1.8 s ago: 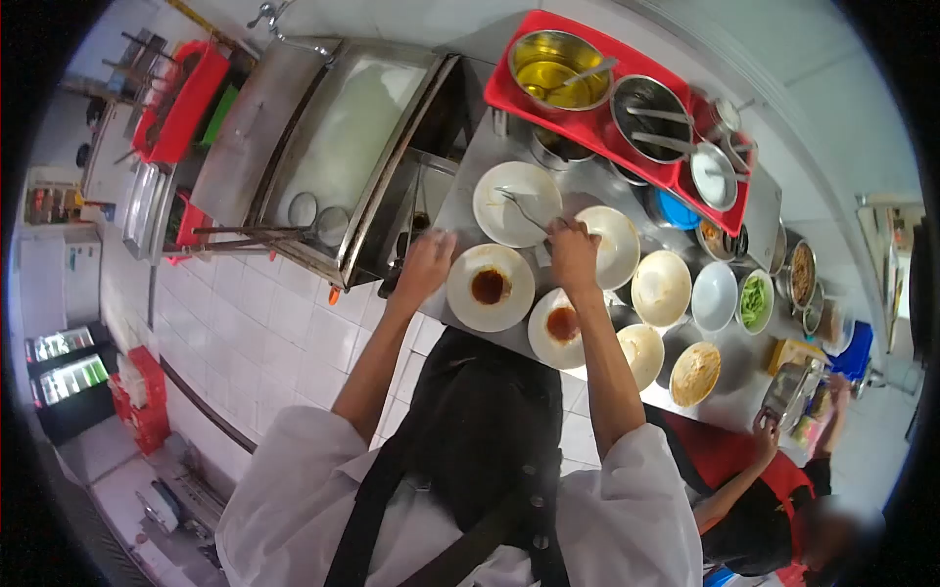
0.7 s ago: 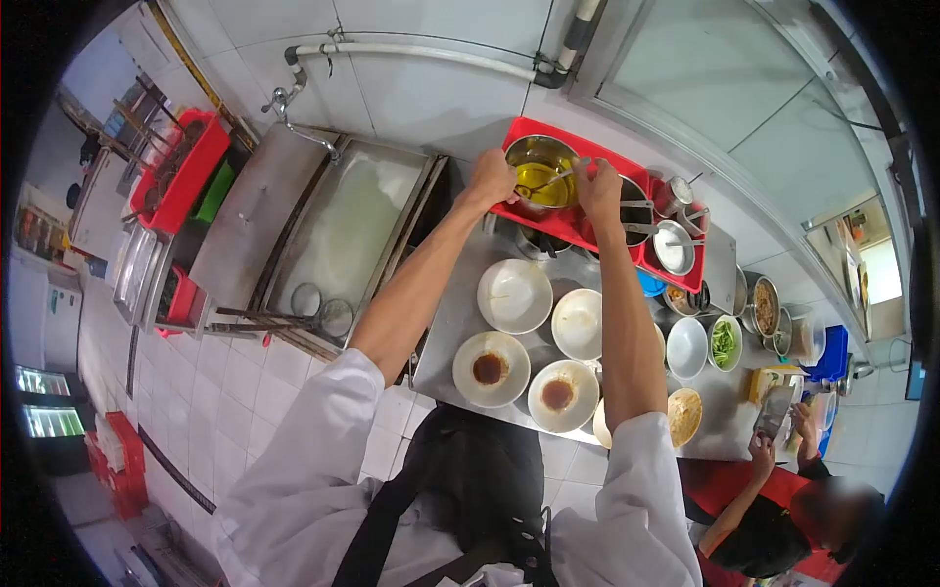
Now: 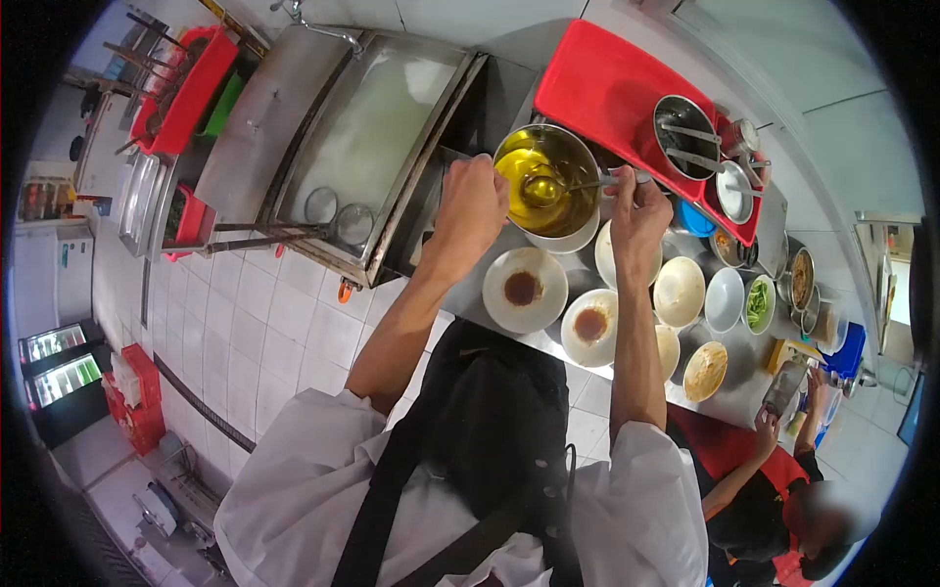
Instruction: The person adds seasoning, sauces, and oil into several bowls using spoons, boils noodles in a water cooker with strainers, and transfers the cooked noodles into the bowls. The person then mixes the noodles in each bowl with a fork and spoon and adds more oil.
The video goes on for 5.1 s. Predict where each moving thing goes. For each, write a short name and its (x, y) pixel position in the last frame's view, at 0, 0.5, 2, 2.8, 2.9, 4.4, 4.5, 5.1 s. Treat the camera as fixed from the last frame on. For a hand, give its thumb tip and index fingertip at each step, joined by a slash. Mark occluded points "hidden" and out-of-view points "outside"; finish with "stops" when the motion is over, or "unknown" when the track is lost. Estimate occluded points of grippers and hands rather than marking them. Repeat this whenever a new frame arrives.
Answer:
steel pot of yellow oil: (545, 181) (490, 170) (664, 261) (674, 269) (677, 272) (602, 67) (592, 75) (606, 85)
small steel oil ladle: (570, 186) (588, 204) (668, 269) (698, 282) (696, 282) hidden (617, 87) (617, 87)
small steel bowl of white seasoning: (733, 191) (733, 191) (733, 191) (733, 191) (733, 191) (733, 191) (733, 191) (756, 192)
flat-handled steel seasoning spoon: (746, 191) (746, 191) (746, 191) (746, 191) (746, 191) (746, 191) (746, 191) (765, 193)
left hand: (505, 174)/(494, 188) (452, 174)/(450, 184) (645, 247)/(635, 253) (658, 249)/(646, 257) (664, 253)/(652, 261) (566, 54)/(558, 65) (559, 61)/(550, 72) (692, 236)/(684, 233)
right hand: (626, 166)/(618, 174) (605, 221)/(607, 216) (718, 277)/(708, 278) (728, 306)/(726, 300) (729, 304)/(724, 300) (744, 209)/(738, 211) (740, 209)/(739, 211) (766, 212)/(762, 211)

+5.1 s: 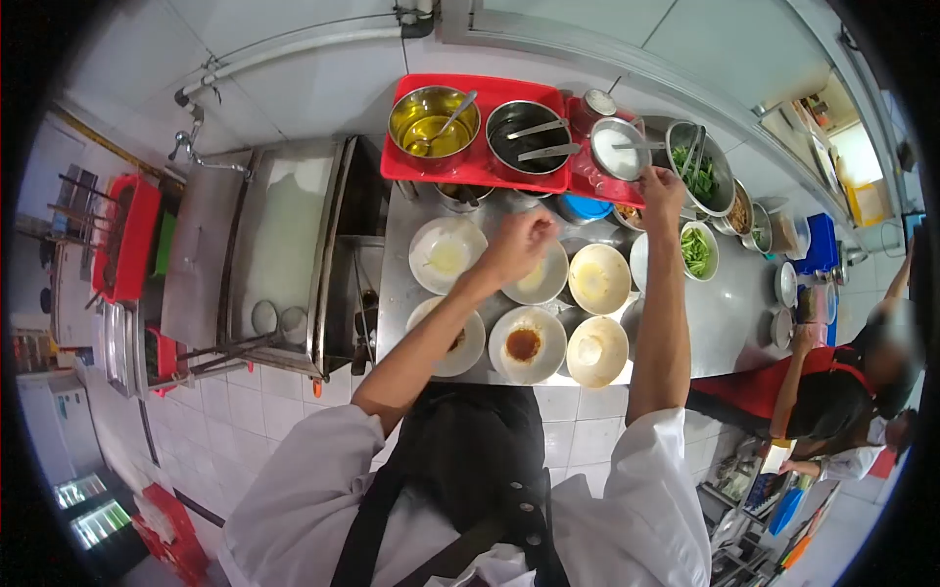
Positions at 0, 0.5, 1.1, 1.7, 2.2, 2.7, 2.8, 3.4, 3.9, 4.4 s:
small steel bowl of white seasoning: (620, 150) (513, 249) (400, 265) (388, 258) (443, 255) (496, 253) (518, 257) (582, 264) (614, 206) (602, 161)
flat-handled steel seasoning spoon: (637, 145) (535, 236) (445, 248) (419, 245) (513, 249) (533, 245) (534, 251) (621, 271) (629, 206) (609, 152)
left hand: (557, 227)/(551, 227) (490, 254)/(485, 261) (384, 275)/(383, 286) (371, 271)/(371, 282) unknown
right hand: (645, 163)/(642, 164) (552, 245)/(551, 246) (475, 226)/(466, 231) (443, 225)/(445, 222) (540, 234)/(537, 235) (555, 235)/(552, 236) (561, 238)/(553, 240) (647, 264)/(639, 263) (648, 214)/(644, 211) (606, 121)/(613, 101)

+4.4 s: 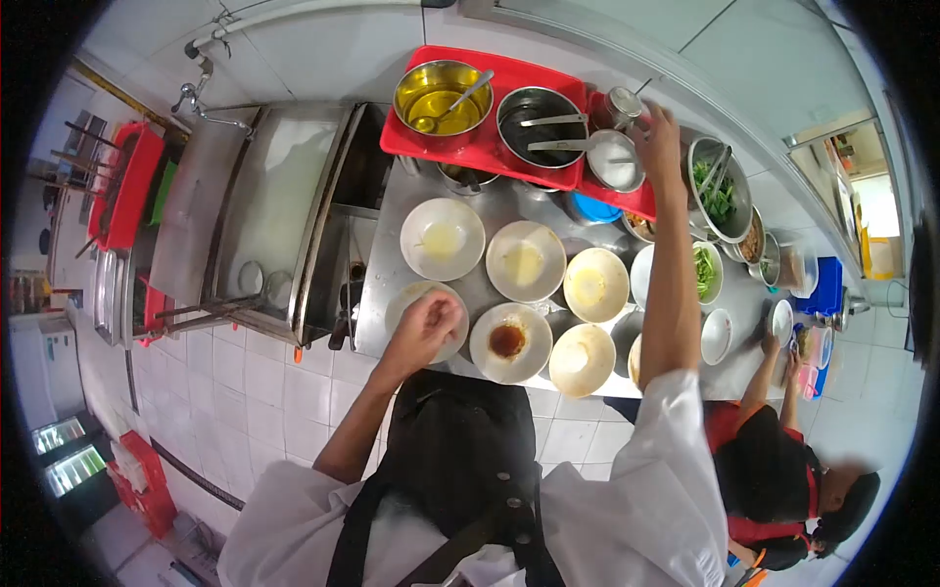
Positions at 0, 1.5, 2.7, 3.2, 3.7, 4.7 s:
metal seasoning shaker can: (618, 107) (563, 252) (581, 249) (620, 103) (607, 106) (615, 110)
steel pot of dark sauce: (540, 129) (540, 129) (540, 129) (540, 129) (541, 127) (425, 251)
small steel sauce ladle: (551, 120) (551, 120) (551, 120) (551, 120) (551, 120) (485, 241)
wide flat-handled steel ladle: (560, 145) (560, 145) (560, 145) (560, 145) (560, 145) (438, 279)
left hand: (457, 307)/(457, 306) (309, 322)/(313, 325) (409, 206)/(410, 214) (531, 153)/(513, 161) (518, 134)/(511, 146) (391, 258)/(379, 271)
right hand: (629, 122)/(640, 103) (516, 238)/(536, 229) (553, 238)/(578, 236) (615, 99)/(643, 83) (604, 87)/(617, 70) (489, 233)/(497, 235)

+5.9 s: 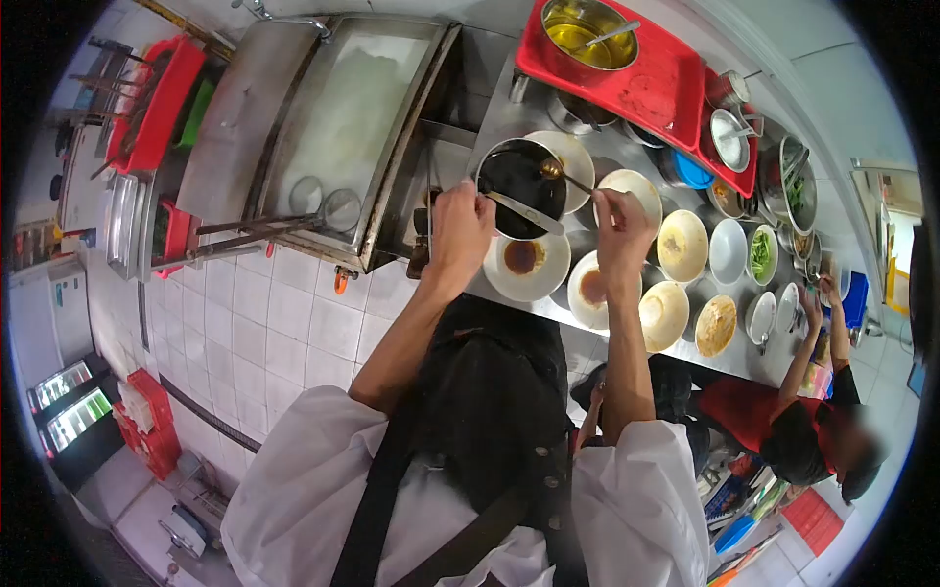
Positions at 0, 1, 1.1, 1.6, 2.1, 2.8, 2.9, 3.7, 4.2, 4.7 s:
steel pot of dark sauce: (520, 188) (565, 185) (566, 186) (629, 211) (655, 219) (662, 214) (672, 213) (674, 145) (682, 96) (676, 86)
small steel sauce ladle: (568, 178) (638, 220) (643, 220) (630, 215) (683, 234) (710, 249) (697, 223) (681, 91) stops
wide flat-handled steel ladle: (526, 213) (563, 212) (565, 213) (614, 232) (641, 240) (644, 234) (653, 232) (653, 163) (683, 108) (683, 108)
left hand: (488, 193)/(480, 205) (532, 188)/(520, 201) (535, 189)/(524, 202) (600, 200)/(588, 207) (629, 209)/(619, 216) (635, 201)/(626, 210) (645, 198)/(634, 207) (648, 128)/(640, 133) (660, 85)/(651, 94) (656, 81)/(646, 89)
right hand: (598, 192)/(602, 190) (657, 234)/(658, 230) (656, 243)/(657, 234) (658, 218)/(656, 220) (716, 252)/(710, 251) (727, 283)/(736, 278) (732, 267)/(738, 262) (746, 240)/(760, 232) (735, 267)/(735, 261) (746, 131)/(743, 91)

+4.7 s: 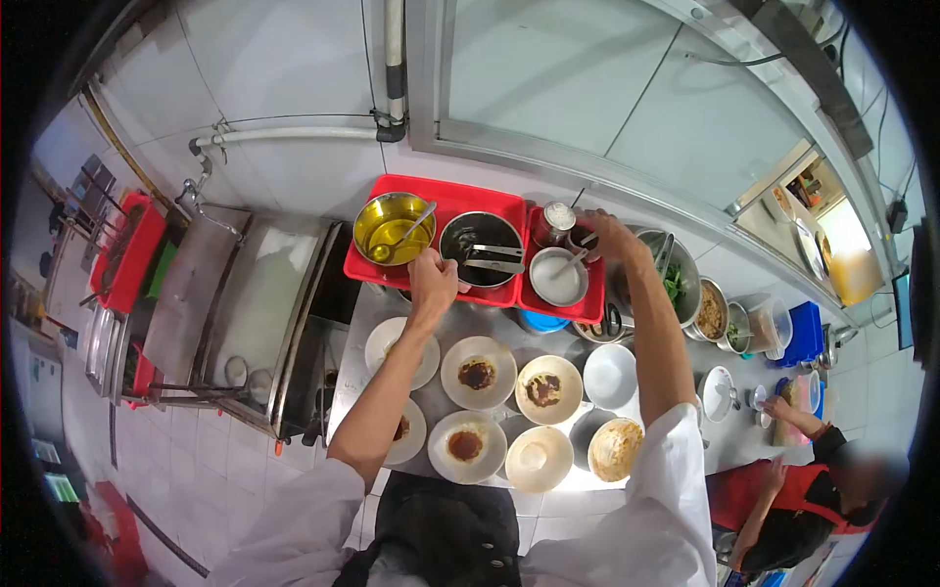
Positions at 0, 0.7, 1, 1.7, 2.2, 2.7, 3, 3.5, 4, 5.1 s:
square plastic container of brown seasoning: (586, 238) (604, 236) (603, 255) (369, 372) (356, 366) (341, 358) (356, 360) (416, 369) (468, 377) (601, 220)
small thin metal spoon: (599, 236) (611, 234) (608, 253) (373, 366) (379, 353) (387, 354) (378, 359) (451, 370) (547, 387) (605, 217)
left hand: (455, 254)/(444, 266) (473, 310)/(465, 307) (513, 366)/(505, 354) (386, 397)/(373, 346) (369, 389)/(350, 342) (355, 375)/(332, 338) (369, 375)/(348, 337) (421, 386)/(408, 344) (473, 397)/(462, 350) (352, 429)/(329, 422)
right hand: (586, 254)/(574, 214) (606, 253)/(608, 208) (611, 277)/(609, 220) (382, 377)/(370, 346) (385, 342)/(391, 340) (404, 348)/(402, 345) (393, 347)/(398, 344) (471, 364)/(474, 362) (577, 386)/(577, 385) (621, 215)/(620, 216)

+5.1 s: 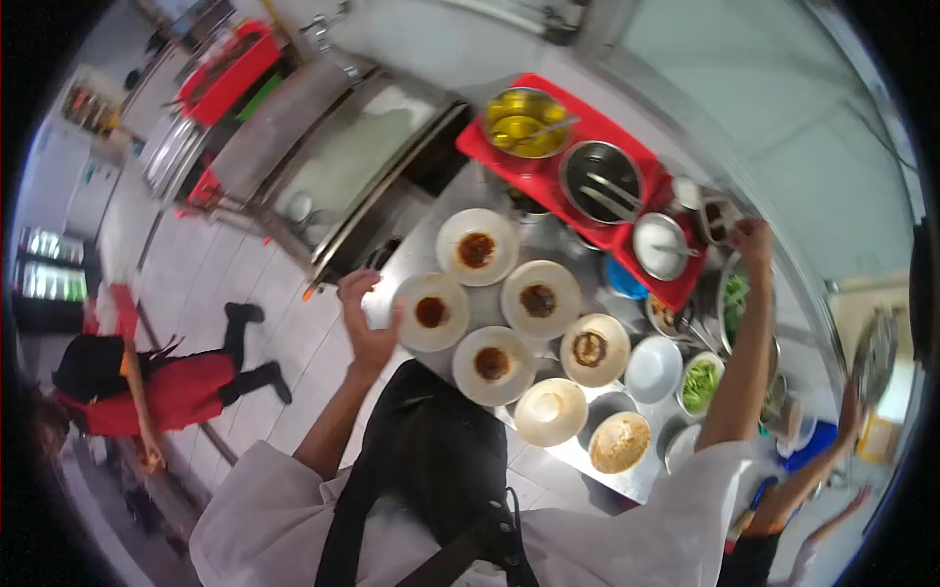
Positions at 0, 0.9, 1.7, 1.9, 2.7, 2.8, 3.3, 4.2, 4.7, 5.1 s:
long metal fork: hidden hidden (335, 179) (283, 222) (303, 225) (301, 226) (299, 226) (309, 217) (300, 215) (268, 200)
left hand: (399, 294)/(380, 277) (256, 175)/(253, 184) (241, 215)/(238, 230) (229, 227)/(228, 241) (239, 233)/(237, 243) (238, 232)/(235, 242) (239, 232)/(237, 240) (246, 224)/(245, 234) (246, 224)/(244, 238) (240, 236)/(236, 244)
right hand: (737, 227)/(736, 227) (465, 292)/(470, 271) (339, 196)/(345, 201) (293, 220)/(296, 223) (311, 226)/(315, 232) (310, 225)/(314, 231) (306, 226)/(310, 231) (315, 216)/(319, 220) (308, 212)/(313, 216) (279, 194)/(283, 195)

